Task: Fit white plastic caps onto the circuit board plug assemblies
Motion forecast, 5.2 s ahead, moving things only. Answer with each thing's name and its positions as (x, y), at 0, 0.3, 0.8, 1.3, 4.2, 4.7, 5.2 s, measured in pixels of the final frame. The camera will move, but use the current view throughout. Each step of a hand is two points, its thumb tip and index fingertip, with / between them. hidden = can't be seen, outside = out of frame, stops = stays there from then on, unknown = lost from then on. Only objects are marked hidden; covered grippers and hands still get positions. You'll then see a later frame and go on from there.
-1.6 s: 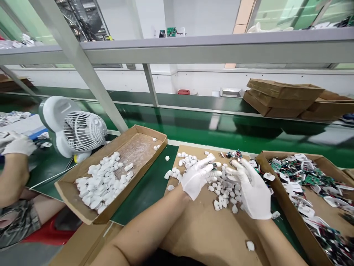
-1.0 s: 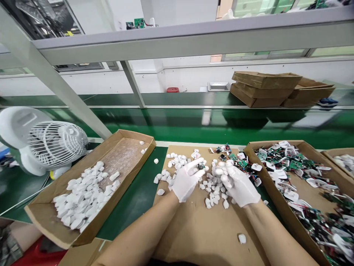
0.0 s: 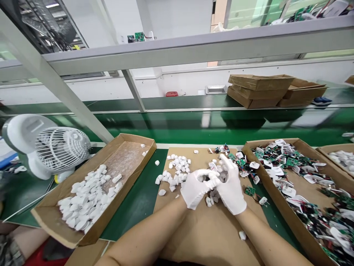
circuit board plug assembly: (205, 178) (206, 182) (204, 183) (207, 182) hidden hidden (202, 166)
left hand: (223, 181)/(220, 177) (223, 185)/(222, 185) (224, 188)/(222, 183) unknown

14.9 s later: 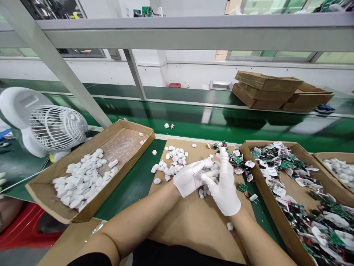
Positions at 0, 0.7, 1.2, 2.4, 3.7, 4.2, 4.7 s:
circuit board plug assembly: (210, 167) (205, 156) (193, 131) (162, 130) stops
white plastic cap: (211, 159) (206, 150) (189, 130) (155, 130) stops
white plastic cap: (230, 226) (230, 226) (230, 219) (220, 213) (210, 162) (215, 160) (209, 162)
circuit board plug assembly: hidden hidden hidden (212, 199) (198, 163) (199, 164) (197, 161)
left hand: (208, 163)/(216, 162) (202, 159)/(204, 154) (192, 127)/(190, 128) (215, 206)/(228, 205) (195, 161)/(198, 162) (194, 162)/(195, 157) (191, 160)/(195, 155)
right hand: (204, 174)/(221, 152) (225, 165)/(225, 154) (231, 224)/(230, 230) (219, 198)/(213, 188) (210, 162)/(207, 158) (215, 156)/(211, 163) (213, 158)/(211, 155)

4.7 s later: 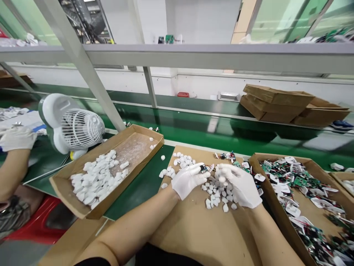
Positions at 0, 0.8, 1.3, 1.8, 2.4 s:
white plastic cap: (218, 171) (209, 173) (204, 168) (209, 173) (208, 171)
circuit board plug assembly: (206, 169) (207, 177) (200, 172) (206, 179) (207, 177)
left hand: (200, 168)/(203, 164) (207, 173)/(209, 175) (199, 167)/(198, 168) (206, 172)/(208, 176) (207, 174)/(212, 170)
right hand: (222, 168)/(219, 164) (214, 176)/(208, 167) (217, 186)/(202, 165) (213, 178)/(211, 164) (212, 176)/(213, 159)

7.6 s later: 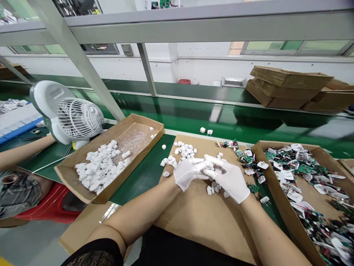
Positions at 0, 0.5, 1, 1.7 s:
left hand: (211, 166)/(211, 165) (205, 159)/(209, 169) (209, 167)/(210, 165) (207, 161)/(206, 164)

